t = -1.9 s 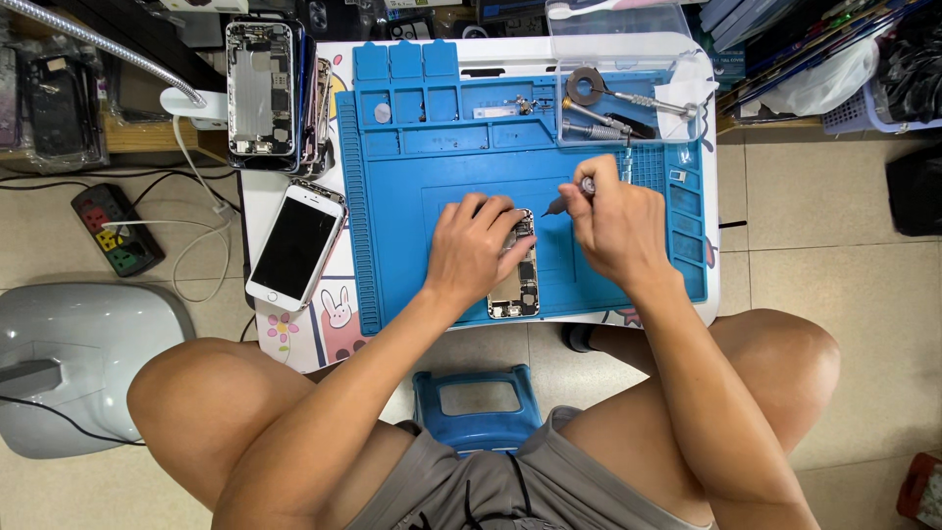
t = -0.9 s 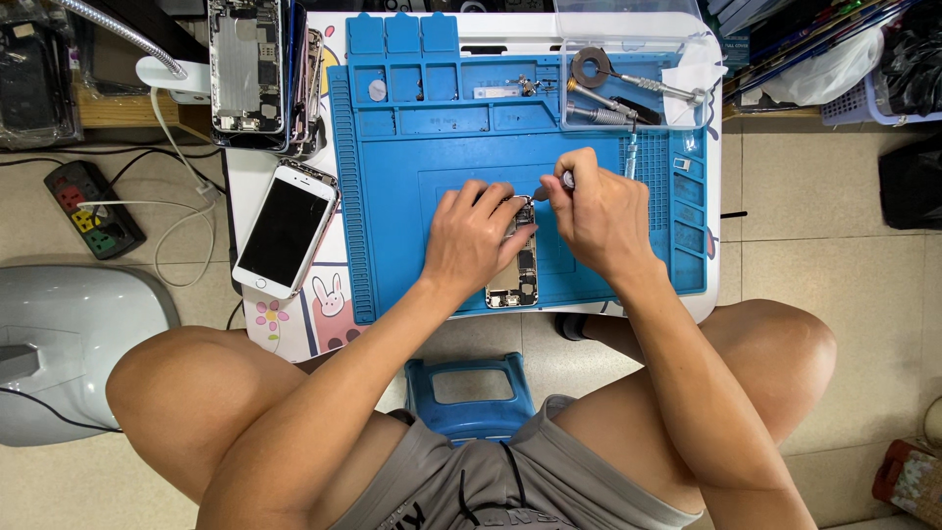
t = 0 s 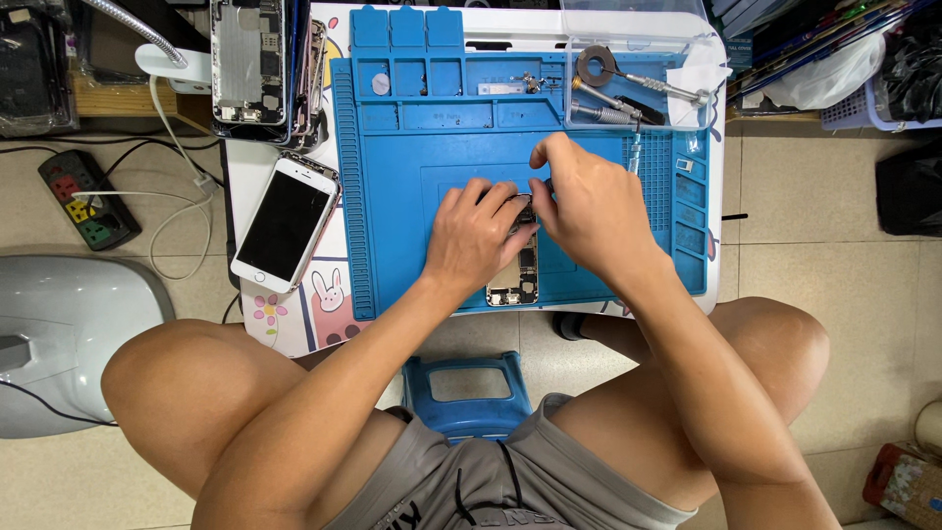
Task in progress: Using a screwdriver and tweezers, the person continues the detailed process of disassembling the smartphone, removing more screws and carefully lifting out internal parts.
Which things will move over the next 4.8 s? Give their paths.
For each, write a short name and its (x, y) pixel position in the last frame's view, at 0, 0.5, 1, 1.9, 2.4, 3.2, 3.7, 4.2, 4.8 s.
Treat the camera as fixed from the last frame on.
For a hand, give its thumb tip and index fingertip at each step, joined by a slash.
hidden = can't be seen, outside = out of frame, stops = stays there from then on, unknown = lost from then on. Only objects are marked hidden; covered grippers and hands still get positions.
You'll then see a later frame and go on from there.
right hand: (538, 178)/(537, 163) (553, 209)/(543, 179) (550, 182)/(552, 166) (548, 200)/(550, 170) (544, 182)/(547, 179) (546, 200)/(540, 179) (544, 193)/(548, 170) (547, 200)/(543, 173) (542, 191)/(540, 173)

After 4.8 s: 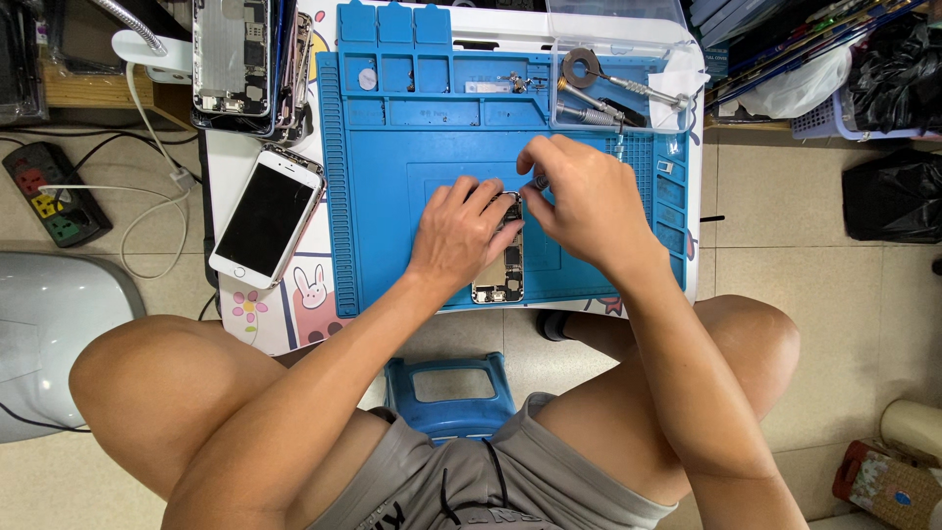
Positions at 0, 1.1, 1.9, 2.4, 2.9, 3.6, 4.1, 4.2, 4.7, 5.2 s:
right hand: (528, 188)/(526, 170) (539, 194)/(534, 192) (543, 199)/(526, 167) (531, 179)/(561, 192) (540, 190)/(533, 178) (535, 195)/(518, 174) (530, 195)/(528, 172) (528, 183)/(542, 179) (524, 190)/(518, 177) (529, 195)/(517, 176)

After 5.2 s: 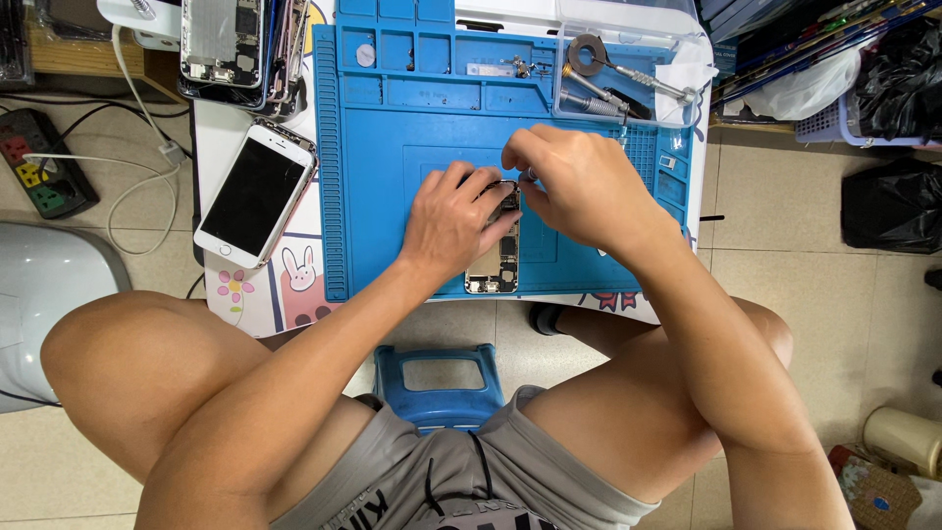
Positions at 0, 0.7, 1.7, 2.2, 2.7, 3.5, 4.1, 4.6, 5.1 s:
grey-handled precision screwdriver: (528, 175) hidden (535, 172) (531, 176) (532, 174) (651, 75) (627, 82) (621, 88) (621, 88)
blue and silver precision screwdriver: (627, 143) (627, 143) (627, 143) (627, 143) (627, 143) (627, 143) (627, 143) (641, 142) (586, 139)
right hand: (528, 183)/(516, 162) (521, 173)/(522, 160) (530, 173)/(534, 158) (535, 183)/(519, 159) (522, 180)/(524, 161) (631, 74)/(636, 60) (625, 82)/(630, 71) (618, 164)/(633, 170) (564, 150)/(567, 152)

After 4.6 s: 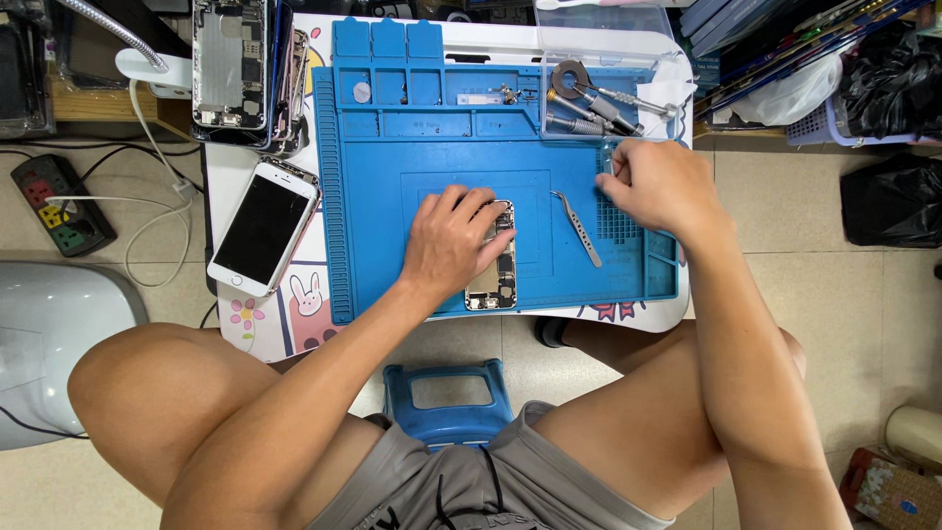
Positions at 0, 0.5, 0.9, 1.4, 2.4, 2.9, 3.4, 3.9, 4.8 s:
blue and silver precision screwdriver: (606, 171) (563, 177) (544, 184) (539, 184) (533, 190) (533, 190) (533, 191) (529, 191) (523, 191)
right hand: (606, 181)/(621, 186) (551, 172)/(555, 173) (534, 184)/(541, 178) (529, 186)/(536, 181) (526, 192)/(527, 184) (530, 190)/(530, 183) (529, 189)/(531, 183) (518, 188)/(517, 181) (516, 190)/(515, 179)

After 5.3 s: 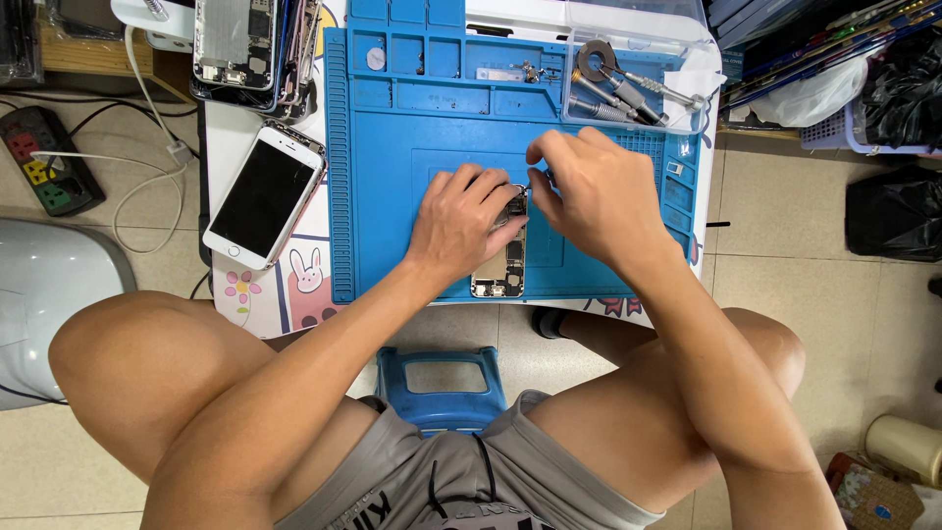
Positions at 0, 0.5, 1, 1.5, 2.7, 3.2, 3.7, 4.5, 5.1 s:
right hand: (537, 166)/(538, 161) (529, 165)/(539, 158) (539, 165)/(533, 153) (540, 159)/(539, 153) (544, 189)/(542, 162) (542, 182)/(541, 164) (547, 186)/(540, 171) (548, 185)/(540, 171) (538, 188)/(538, 165)

